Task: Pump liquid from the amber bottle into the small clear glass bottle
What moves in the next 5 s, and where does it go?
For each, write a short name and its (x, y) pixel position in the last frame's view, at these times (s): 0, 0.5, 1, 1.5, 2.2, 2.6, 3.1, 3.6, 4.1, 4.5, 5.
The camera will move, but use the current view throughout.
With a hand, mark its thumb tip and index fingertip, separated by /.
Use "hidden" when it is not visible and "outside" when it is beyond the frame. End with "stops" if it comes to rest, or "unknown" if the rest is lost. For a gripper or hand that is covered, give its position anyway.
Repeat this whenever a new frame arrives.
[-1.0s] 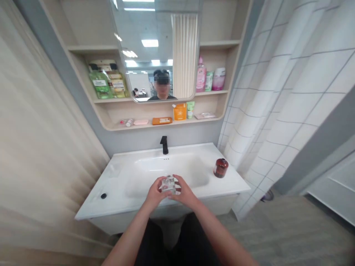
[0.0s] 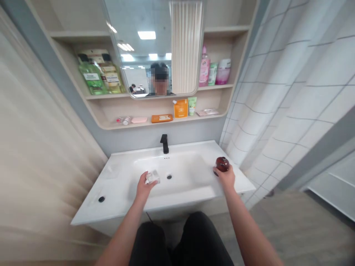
amber bottle: (221, 166) (179, 173) (174, 177) (170, 180) stops
left hand: (156, 181)/(149, 173) (156, 180)/(150, 174) (157, 181)/(151, 174) (158, 178)/(153, 170) (159, 179)/(155, 167) (160, 182)/(157, 167) stops
right hand: (214, 167)/(223, 164) (174, 179)/(178, 169) unknown

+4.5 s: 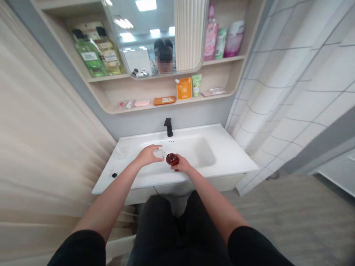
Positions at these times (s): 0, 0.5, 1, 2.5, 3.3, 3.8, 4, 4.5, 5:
small clear glass bottle: (159, 154) (159, 154) (158, 153) (161, 153) (163, 153) (165, 153) (166, 152) (169, 151) hidden
left hand: (163, 160)/(163, 146) (163, 159)/(163, 146) (162, 159)/(162, 145) (163, 160)/(165, 147) (163, 160)/(168, 147) (163, 158)/(170, 147) (164, 156)/(172, 146) (168, 151)/(176, 150) (170, 151)/(178, 151)

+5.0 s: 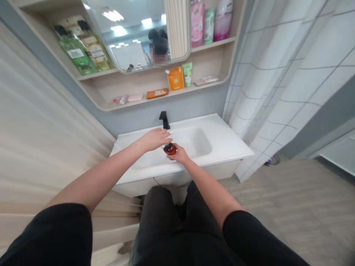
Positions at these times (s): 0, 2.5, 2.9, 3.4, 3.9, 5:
amber bottle: (171, 149) (224, 135) stops
small clear glass bottle: hidden (152, 155) (153, 154) (165, 157) (169, 155) (170, 157)
white pump head with tube: hidden hidden hidden hidden (107, 171) (154, 150)
left hand: (164, 143)/(172, 142) (156, 158)/(150, 153) (156, 157)/(151, 151) (147, 161)/(146, 155) (110, 174)/(108, 172) (154, 153)/(156, 152)
right hand: (167, 157)/(170, 146) (217, 135)/(223, 132) (209, 145)/(212, 144) (165, 164)/(165, 152) (169, 161)/(169, 152) (168, 163)/(167, 152)

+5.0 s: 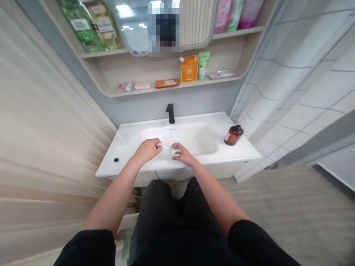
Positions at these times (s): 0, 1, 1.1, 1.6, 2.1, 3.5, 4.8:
small clear glass bottle: (175, 152) (174, 154) (174, 154) (174, 154) (172, 153) (173, 154) (167, 152)
white pump head with tube: (160, 144) (166, 148) (166, 149) (168, 149) (167, 149) (167, 150) (164, 152)
left hand: (160, 146)/(161, 146) (171, 149)/(173, 145) (170, 150)/(173, 145) (167, 151)/(172, 144) (168, 150)/(173, 143) (168, 152)/(175, 146) (169, 155)/(166, 144)

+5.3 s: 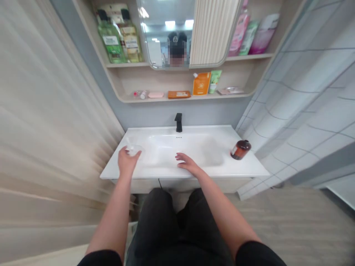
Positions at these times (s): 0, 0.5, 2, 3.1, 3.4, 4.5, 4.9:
amber bottle: (240, 149) (240, 149) (227, 160) (190, 206) (188, 210) (181, 197) (124, 165)
small clear glass bottle: (132, 149) (124, 145) (125, 148) stops
white pump head with tube: (128, 146) (119, 145) stops
small black bottle cap: hidden hidden (149, 165) (185, 209) (187, 202) (180, 189) (117, 161)
left hand: (141, 152)/(130, 147) (130, 149)/(118, 146) (152, 168)/(149, 162) (189, 205)/(195, 203) (182, 209)/(183, 178) (187, 210)/(183, 182) (131, 164)/(119, 158)
right hand: (178, 166)/(176, 155) (178, 165)/(176, 157) (218, 163)/(226, 156) (180, 219)/(185, 193) (180, 229)/(183, 196) (175, 214)/(177, 191) (200, 169)/(200, 163)

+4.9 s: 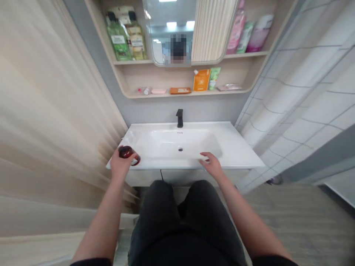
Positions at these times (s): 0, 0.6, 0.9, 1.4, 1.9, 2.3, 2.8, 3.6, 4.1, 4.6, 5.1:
amber bottle: (129, 154) (120, 152) stops
small clear glass bottle: (129, 140) (129, 140) (129, 140) (129, 140) (129, 140) (185, 170) (183, 181) (185, 182) stops
white pump head with tube: (123, 138) (123, 138) (123, 138) (139, 146) (159, 156) (180, 166) (180, 172) (182, 175) (175, 174) stops
small black bottle cap: (123, 150) (114, 146) stops
left hand: (136, 154)/(124, 148) (139, 152)/(137, 149) (155, 154)/(153, 150) (135, 135)/(133, 129) (134, 138)/(132, 138) (181, 167)/(183, 165) (181, 172)/(180, 169) (182, 175)/(181, 176) (181, 175)/(174, 179) (180, 178)/(179, 180) (180, 177)/(174, 181)
right hand: (199, 159)/(199, 155) (209, 152)/(208, 150) (209, 152)/(208, 152) (209, 151)/(208, 152) (211, 151)/(209, 151) (181, 181)/(182, 159) (179, 188)/(179, 176) (182, 189)/(181, 177) (182, 191)/(182, 177) (182, 195)/(182, 180) (185, 193)/(185, 175)

